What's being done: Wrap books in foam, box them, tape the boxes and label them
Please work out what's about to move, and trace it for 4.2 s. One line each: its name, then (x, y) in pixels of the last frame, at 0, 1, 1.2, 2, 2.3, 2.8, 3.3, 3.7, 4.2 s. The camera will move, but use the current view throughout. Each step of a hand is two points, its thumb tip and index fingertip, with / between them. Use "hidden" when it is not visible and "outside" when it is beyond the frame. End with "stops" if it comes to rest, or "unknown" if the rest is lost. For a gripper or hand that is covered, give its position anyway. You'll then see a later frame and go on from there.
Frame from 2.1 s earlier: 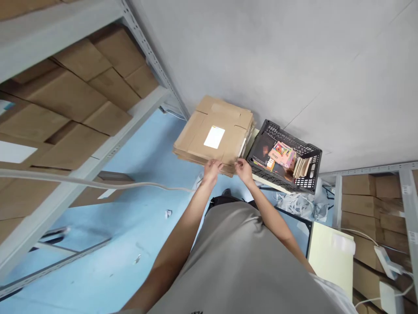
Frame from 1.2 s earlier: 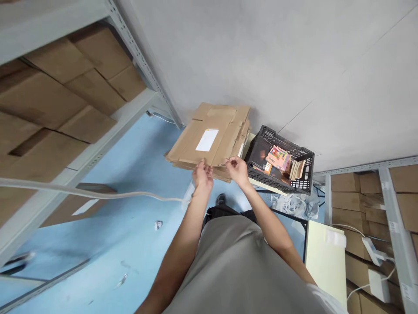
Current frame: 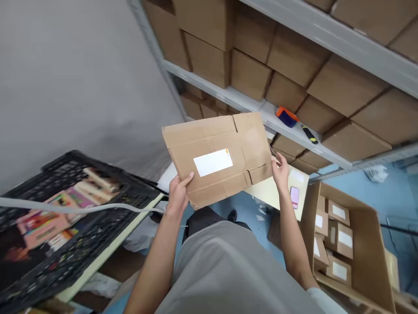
small brown cardboard box with white label: (220, 157) (263, 164) (264, 162) (271, 161) (272, 156) (268, 157) (268, 160) (269, 160) (265, 162)
left hand: (196, 173)/(191, 170) (241, 152)/(241, 152) (241, 151)/(243, 152) (254, 144)/(254, 145) (252, 146)/(251, 147) (256, 154)/(258, 154) (264, 150)/(256, 139) (261, 152)/(260, 151) (261, 153)/(257, 148)
right hand: (272, 158)/(274, 154) (288, 183)/(289, 185) (286, 180)/(286, 181) (283, 176)/(285, 185) (290, 171)/(290, 176) (274, 162)/(275, 167) (285, 163)/(281, 171) (291, 166)/(292, 168) (282, 163)/(285, 163)

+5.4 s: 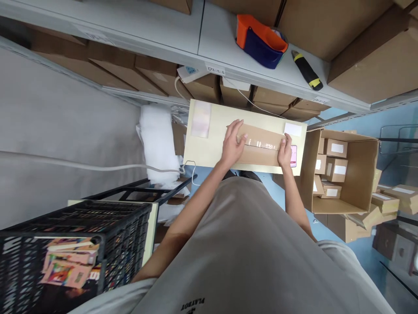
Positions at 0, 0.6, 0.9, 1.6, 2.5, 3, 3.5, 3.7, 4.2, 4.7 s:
small brown cardboard box with white label: (259, 146) (259, 144) (267, 146) (243, 142) (247, 149) (248, 144) (239, 154) stops
orange and blue tape dispenser: (261, 42) (261, 42) (261, 42) (261, 42) (261, 42) (261, 42) (260, 40) (261, 39) (240, 114) (241, 135)
left hand: (247, 135)/(245, 121) (243, 131)/(241, 120) (252, 133)/(252, 123) (225, 131)/(223, 121) (232, 135)/(230, 131) (231, 131)/(230, 125) (247, 81)/(251, 77) (240, 84)/(245, 83) (232, 137)/(229, 132) (231, 152)/(231, 148)
right hand: (285, 139)/(285, 134) (284, 137)/(287, 132) (293, 138)/(295, 134) (268, 133)/(271, 126) (269, 141)/(270, 139) (269, 138)/(271, 134) (264, 65)/(269, 43) (264, 56)/(269, 39) (234, 132)/(234, 122) (232, 150)/(232, 139)

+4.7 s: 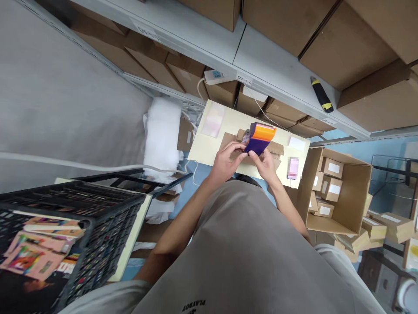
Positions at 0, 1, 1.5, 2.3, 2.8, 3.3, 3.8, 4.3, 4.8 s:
small brown cardboard box with white label: (249, 157) (249, 157) (249, 157) (249, 157) (249, 157) (253, 147) (259, 151) stops
orange and blue tape dispenser: (259, 140) (275, 154) (256, 157) (262, 151) stops
left hand: (248, 153)/(247, 150) (258, 157)/(258, 154) (244, 147)/(243, 149) (232, 140)/(230, 141) (229, 141)/(227, 143) (233, 141)/(230, 138) (245, 133)/(246, 132) (237, 143)/(235, 134) (236, 141)/(237, 137)
right hand: (250, 152)/(248, 142) (272, 162)/(269, 156) (257, 170)/(262, 163) (260, 157)/(264, 157) (256, 158)/(261, 156) stops

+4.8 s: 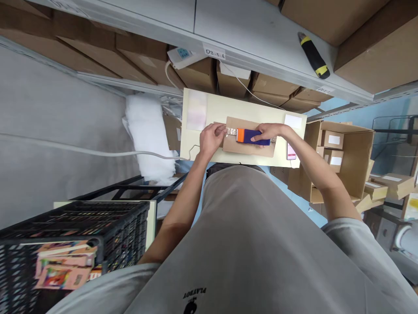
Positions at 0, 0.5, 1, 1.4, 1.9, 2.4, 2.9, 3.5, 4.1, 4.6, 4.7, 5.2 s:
small brown cardboard box with white label: (249, 138) (248, 138) (247, 137) (247, 137) (254, 139) (254, 139) (254, 142) (260, 147) (254, 142) stops
orange and blue tape dispenser: (253, 137) (253, 137) (253, 136) (252, 136) (289, 148) (297, 150) (288, 144) (270, 28) stops
left hand: (225, 131)/(225, 126) (227, 129)/(230, 126) (227, 126)/(235, 117) (232, 121)/(233, 114) (233, 122)/(232, 117) (236, 122)/(231, 116) (236, 126)/(230, 119) (285, 64)/(289, 56) (226, 137)/(223, 136) (237, 134)/(230, 138) (232, 132)/(229, 140) (236, 137)/(225, 133)
right hand: (248, 146)/(256, 144) (247, 147)/(259, 145) (247, 144)/(257, 143) (246, 144)/(254, 143) (289, 152)/(294, 160) (291, 155)/(297, 159) (284, 148)/(285, 148) (279, 52)/(275, 38) (272, 140)/(283, 132) (271, 145)/(276, 141) (274, 146)/(275, 141) (267, 140)/(278, 137)

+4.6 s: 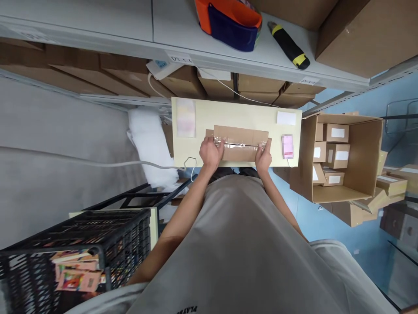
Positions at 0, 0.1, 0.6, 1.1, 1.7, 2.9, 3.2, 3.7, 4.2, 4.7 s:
small brown cardboard box with white label: (240, 145) (239, 145) (238, 145) (238, 145) (242, 145) (234, 132) (230, 125) (230, 138) (231, 136) (228, 137)
left hand: (224, 138)/(218, 142) (218, 136)/(217, 144) (223, 141)/(212, 138) (212, 137)/(213, 137) (235, 142)/(219, 138) (202, 126)/(206, 126) (191, 119)/(199, 124) (183, 133)/(192, 135) (221, 145)/(222, 140) (214, 163)/(214, 160)
right hand: (261, 146)/(268, 140) (264, 146)/(267, 140) (255, 141)/(269, 136) (254, 142)/(268, 138) (246, 140)/(270, 133) (265, 135)/(261, 137) (267, 130)/(260, 132) (271, 139)/(265, 143) (241, 137)/(238, 129) (243, 117)/(242, 101)

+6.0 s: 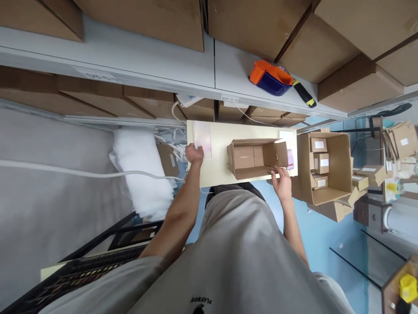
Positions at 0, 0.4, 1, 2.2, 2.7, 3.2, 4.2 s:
book wrapped in white foam: (202, 140) (225, 130) (258, 156) (262, 154) (262, 154) hidden hidden
left hand: (201, 146)/(198, 145) (220, 146)/(214, 140) (250, 155)/(253, 153) (241, 165)/(232, 155) (240, 155)/(233, 136) (235, 155)/(235, 150) (242, 147)/(240, 141)
right hand: (273, 170)/(271, 166) (276, 154)/(269, 148) (266, 154)/(258, 152) (282, 159)/(280, 154) (268, 158)/(274, 143) (266, 158)/(265, 149) (264, 149)/(264, 140)

